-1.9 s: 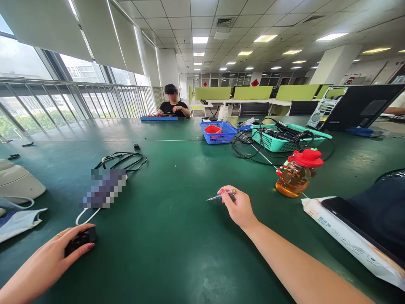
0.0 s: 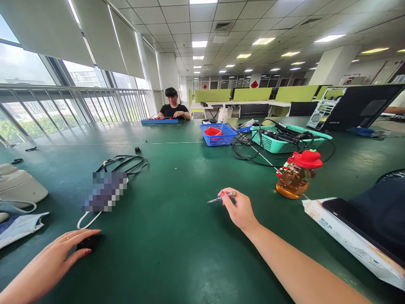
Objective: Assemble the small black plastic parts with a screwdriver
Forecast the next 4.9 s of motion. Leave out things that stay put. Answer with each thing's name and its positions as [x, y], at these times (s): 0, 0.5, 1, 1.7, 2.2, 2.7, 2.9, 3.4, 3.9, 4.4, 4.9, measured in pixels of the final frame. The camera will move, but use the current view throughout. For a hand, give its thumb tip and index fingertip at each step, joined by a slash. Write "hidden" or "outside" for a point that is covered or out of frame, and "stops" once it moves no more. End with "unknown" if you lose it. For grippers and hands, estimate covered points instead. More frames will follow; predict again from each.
small clear-handled screwdriver: [222, 198] [222, 197] [225, 198] [218, 212] [205, 227] [215, 219] [212, 224] [217, 220] [217, 218] stops
black plastic housing: [90, 242] [178, 219] [203, 197] stops
left hand: [90, 241]/[101, 231] [179, 223]/[183, 212] [207, 201]/[207, 193] [205, 203]/[208, 194] stops
right hand: [223, 192]/[219, 199] [223, 192]/[219, 198] [223, 196]/[221, 200] [213, 208]/[211, 213] [201, 231]/[205, 231] [211, 217]/[209, 221] [204, 229]/[209, 226] [209, 216]/[212, 221] stops

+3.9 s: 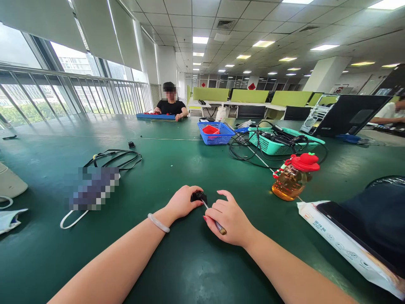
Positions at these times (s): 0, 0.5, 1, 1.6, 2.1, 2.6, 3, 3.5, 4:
small clear-handled screwdriver: [215, 220] [217, 218] [215, 218] [215, 217] [218, 209] [223, 192] [226, 193] [224, 193] [225, 198]
black plastic housing: [199, 198] [199, 197] [199, 197] [199, 198] [198, 197] [200, 201] stops
left hand: [201, 203]/[203, 192] [201, 203]/[203, 193] [200, 202]/[203, 193] [200, 202]/[203, 192] [201, 203]/[203, 193] [203, 206]/[205, 196] [206, 212]/[208, 201] [206, 212]/[207, 201] [204, 208]/[207, 199]
right hand: [208, 216]/[210, 222] [211, 214]/[212, 221] [209, 215]/[210, 221] [209, 214]/[209, 220] [213, 207]/[212, 214] [223, 187]/[217, 191] [226, 187]/[225, 191] [225, 187]/[223, 192] [226, 187]/[226, 195]

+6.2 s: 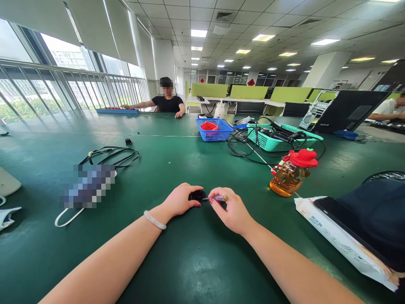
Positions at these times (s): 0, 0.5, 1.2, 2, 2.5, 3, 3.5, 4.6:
small clear-handled screwdriver: [216, 198] [216, 199] [220, 196] [215, 201] [214, 200] [215, 199] [216, 199] [243, 185]
left hand: [200, 204]/[203, 188] [201, 202]/[204, 191] [200, 203]/[203, 190] [201, 204]/[204, 190] [200, 204]/[204, 191] [201, 203]/[204, 191] [201, 203]/[204, 191] [189, 186]/[194, 177]
right hand: [212, 199]/[209, 201] [213, 196]/[211, 198] [214, 194]/[213, 199] [211, 198]/[210, 204] [211, 198]/[209, 200] [211, 198]/[209, 200] [211, 197]/[210, 200] [244, 177]/[243, 185]

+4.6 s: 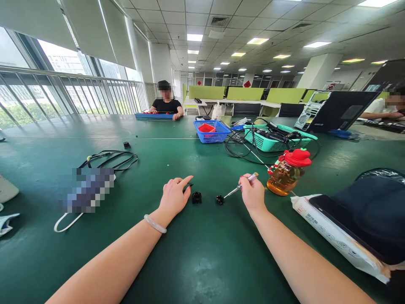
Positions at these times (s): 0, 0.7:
small clear-handled screwdriver: [241, 186] [233, 187]
left hand: [189, 187]/[193, 179] [197, 196]/[204, 189]
right hand: [241, 177]/[241, 185] [232, 179]/[230, 188]

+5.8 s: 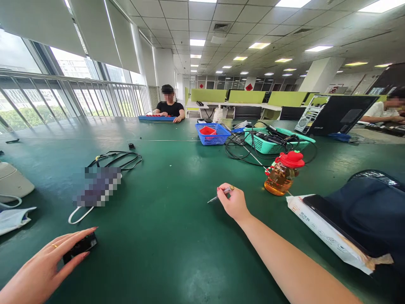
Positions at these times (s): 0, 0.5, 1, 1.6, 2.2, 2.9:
small clear-handled screwdriver: [220, 195] [220, 195] [221, 194] [223, 193] [214, 204] [208, 213]
black plastic housing: hidden hidden [115, 233] [200, 193] stops
right hand: [218, 188]/[219, 196] [219, 188]/[219, 197] [218, 187]/[219, 196] [220, 189]/[217, 194] [210, 202]/[207, 205] [204, 211]/[204, 213]

